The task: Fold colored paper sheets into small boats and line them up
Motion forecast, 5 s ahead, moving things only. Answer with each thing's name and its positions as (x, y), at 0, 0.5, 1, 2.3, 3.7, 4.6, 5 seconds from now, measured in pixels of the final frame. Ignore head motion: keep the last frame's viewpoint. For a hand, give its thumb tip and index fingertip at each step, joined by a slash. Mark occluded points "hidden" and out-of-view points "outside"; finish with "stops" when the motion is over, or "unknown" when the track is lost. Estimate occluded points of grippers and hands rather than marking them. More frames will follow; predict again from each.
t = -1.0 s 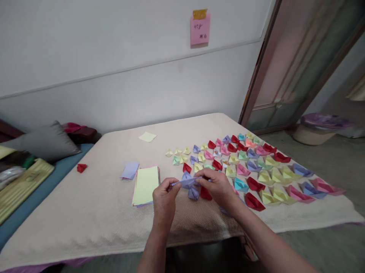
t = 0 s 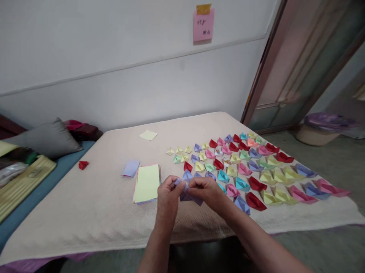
lavender origami paper: (188, 192) (185, 191) (184, 186) (184, 185) (183, 190) (186, 192) (187, 192)
left hand: (184, 182)/(183, 184) (183, 181)/(183, 184) (175, 179)/(173, 177) (178, 180)/(179, 178) (179, 181)/(179, 184) (178, 181)/(178, 178) (181, 184)/(182, 180)
right hand: (187, 189)/(192, 195) (187, 189)/(190, 193) (190, 185)/(188, 187) (186, 187)/(183, 193) (188, 188)/(189, 186) (189, 188)/(193, 180) (189, 189)/(192, 182)

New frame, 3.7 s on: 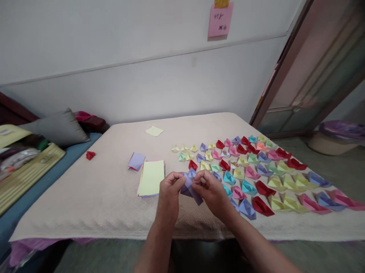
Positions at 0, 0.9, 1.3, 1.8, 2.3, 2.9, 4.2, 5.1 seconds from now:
lavender origami paper: (190, 187) (193, 189) (194, 189) (194, 191) (197, 197) (191, 186) (200, 186) (193, 184)
left hand: (186, 178)/(186, 181) (186, 177)/(186, 175) (189, 180)/(190, 177) (188, 180)/(188, 176) (189, 180)/(191, 190) (180, 176)/(179, 182) (191, 178)/(191, 181) (188, 180)/(187, 176)
right hand: (194, 185)/(196, 183) (197, 185)/(201, 178) (197, 187)/(200, 180) (196, 191)/(198, 182) (197, 192)/(200, 183) (205, 185)/(199, 185) (201, 180)/(201, 175) (194, 185)/(196, 180)

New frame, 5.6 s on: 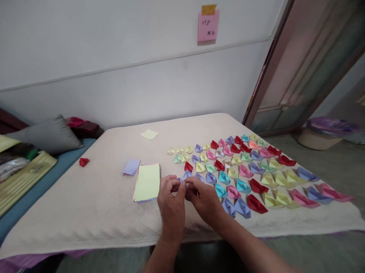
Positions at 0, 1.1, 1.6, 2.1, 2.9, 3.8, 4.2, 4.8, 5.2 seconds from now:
lavender origami paper: (184, 183) (187, 192) (188, 194) (189, 195) (191, 196) (184, 182) (182, 183) (184, 181) (186, 181)
left hand: (182, 182)/(183, 185) (181, 183)/(181, 182) (181, 182)/(181, 179) (182, 188)/(184, 188) (179, 180)/(184, 190) (177, 181)/(178, 182) (175, 179)/(176, 182) (177, 181)/(177, 181) (180, 182)/(184, 181)
right hand: (186, 189)/(183, 185) (188, 192)/(184, 182) (189, 193)/(186, 182) (192, 196)/(187, 180) (192, 195)/(189, 182) (194, 185)/(193, 182) (194, 186)/(189, 184) (197, 186)/(195, 187) (194, 186)/(191, 187)

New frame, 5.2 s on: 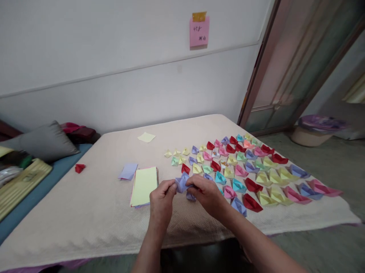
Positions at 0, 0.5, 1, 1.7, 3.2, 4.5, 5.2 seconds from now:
left hand: (176, 185)/(180, 183) (187, 189)/(192, 185) (184, 187)/(184, 187) (181, 190)/(177, 189) (180, 184)/(180, 188) (181, 185)/(178, 186) (180, 183)/(181, 179)
right hand: (190, 188)/(186, 189) (190, 186)/(189, 186) (188, 186)/(194, 189) (190, 187)/(190, 182) (188, 187)/(188, 193) (188, 185)/(183, 182) (188, 184)/(187, 185)

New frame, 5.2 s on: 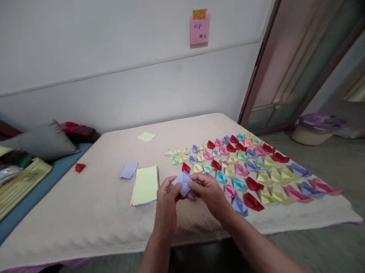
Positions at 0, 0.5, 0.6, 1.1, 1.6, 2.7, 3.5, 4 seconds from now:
left hand: (181, 182)/(182, 178) (180, 189)/(183, 185) (181, 189)/(183, 185) (186, 187)/(177, 176) (185, 186)/(186, 187) (186, 188)/(185, 186) (182, 185)/(178, 176) (189, 190)/(188, 186)
right hand: (189, 183)/(188, 184) (193, 185)/(188, 188) (192, 185)/(188, 189) (190, 182)/(192, 184) (192, 184)/(190, 181) (188, 187)/(190, 193) (190, 181)/(194, 184) (191, 182)/(195, 183)

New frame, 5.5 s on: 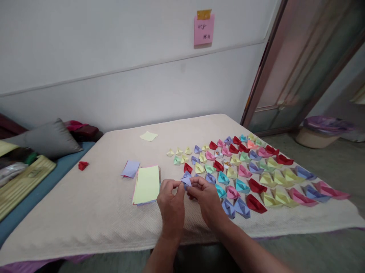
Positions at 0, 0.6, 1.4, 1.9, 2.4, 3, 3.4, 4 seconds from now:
lavender origami paper: (186, 183) (188, 181) (190, 187) (188, 188) (189, 188) (190, 188) (188, 185) (213, 167)
left hand: (180, 184)/(184, 186) (184, 184)/(189, 187) (187, 188)/(182, 180) (186, 188)/(183, 180) (184, 185)/(184, 178) (187, 190)/(184, 181) (182, 185)/(180, 177) (176, 179)/(173, 176)
right hand: (187, 187)/(189, 184) (193, 185)/(193, 179) (196, 186)/(194, 181) (193, 189)/(190, 186) (193, 191)/(190, 188) (193, 185)/(193, 185) (196, 181)/(196, 184) (220, 166)/(217, 171)

